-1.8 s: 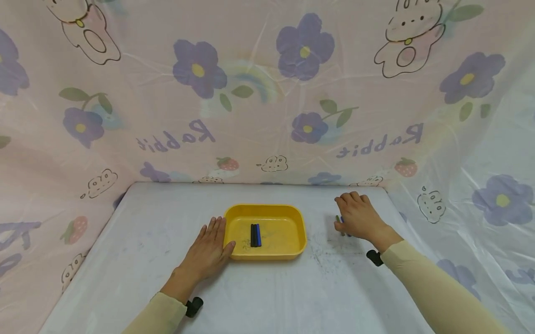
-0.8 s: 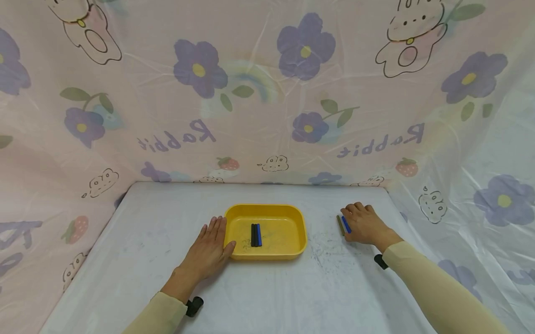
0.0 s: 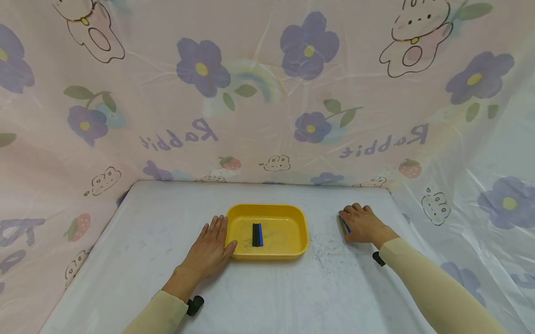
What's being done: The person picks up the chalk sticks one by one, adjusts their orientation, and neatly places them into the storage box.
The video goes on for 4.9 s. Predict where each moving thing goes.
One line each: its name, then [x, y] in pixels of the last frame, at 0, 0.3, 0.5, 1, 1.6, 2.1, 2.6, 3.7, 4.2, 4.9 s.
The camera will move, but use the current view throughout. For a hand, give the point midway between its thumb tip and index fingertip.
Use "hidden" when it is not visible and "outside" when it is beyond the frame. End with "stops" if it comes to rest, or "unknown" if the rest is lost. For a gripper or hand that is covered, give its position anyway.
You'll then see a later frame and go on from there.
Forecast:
olive-brown chalk stick: [341, 226] [341, 226] [341, 225] [339, 221] [333, 217] [323, 211] [307, 208] [277, 226] [271, 231] [267, 234]
right hand: [346, 226] [345, 227] [345, 227] [343, 223] [337, 219] [328, 215] [311, 213] [280, 228] [274, 234] [270, 238]

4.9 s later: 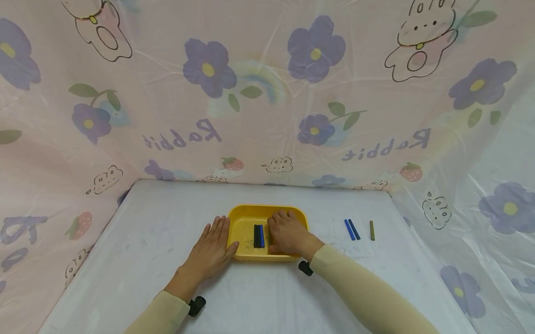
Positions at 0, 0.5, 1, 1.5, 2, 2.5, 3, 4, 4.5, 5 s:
right hand: [272, 239] [270, 240] [268, 241] [268, 240] [268, 241] [269, 240] [290, 222] [358, 221] [357, 229] [356, 229]

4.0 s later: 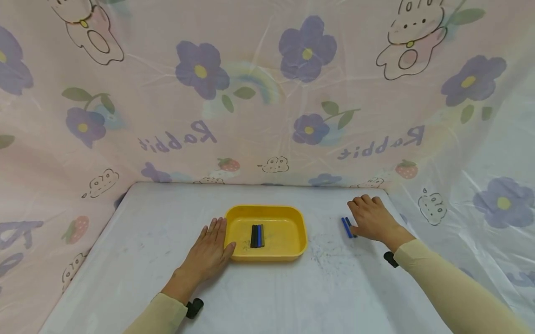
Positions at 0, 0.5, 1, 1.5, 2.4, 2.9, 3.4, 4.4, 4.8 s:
bright blue chalk stick: [346, 227] [346, 227] [346, 227] [345, 226] [341, 219] [333, 217] [323, 213] [281, 220] [275, 227]
right hand: [354, 219] [354, 227] [352, 227] [349, 227] [346, 222] [339, 220] [328, 217] [286, 224] [280, 230]

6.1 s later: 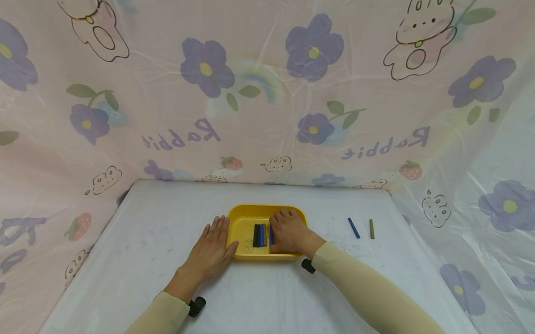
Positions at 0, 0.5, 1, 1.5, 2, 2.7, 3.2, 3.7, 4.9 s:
right hand: [274, 240] [272, 240] [271, 241] [271, 240] [270, 240] [270, 239] [281, 232] [313, 215] [365, 227]

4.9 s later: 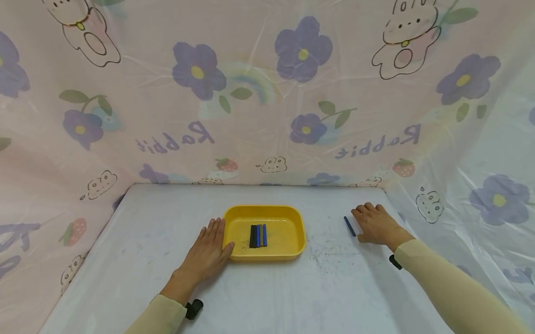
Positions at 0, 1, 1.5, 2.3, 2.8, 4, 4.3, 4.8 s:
dark blue chalk stick: [349, 226] [349, 225] [349, 225] [343, 218] [332, 217] [295, 215] [289, 218] [281, 225]
right hand: [360, 226] [353, 226] [352, 227] [348, 220] [337, 219] [300, 219] [294, 221] [285, 227]

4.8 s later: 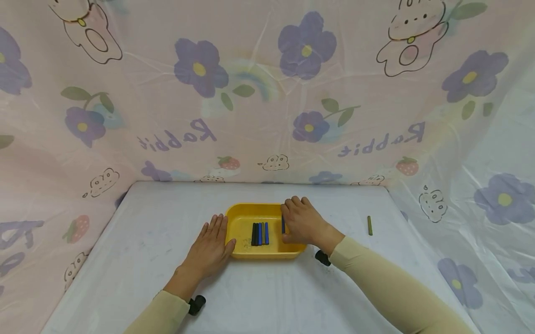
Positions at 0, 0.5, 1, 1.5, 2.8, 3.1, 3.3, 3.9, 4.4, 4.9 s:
dark blue chalk stick: [283, 224] [279, 229] [275, 232] [273, 234] stops
right hand: [287, 226] [281, 230] [277, 235] [275, 237] [271, 237] [271, 237] [271, 237] [275, 233] [295, 223] [333, 214]

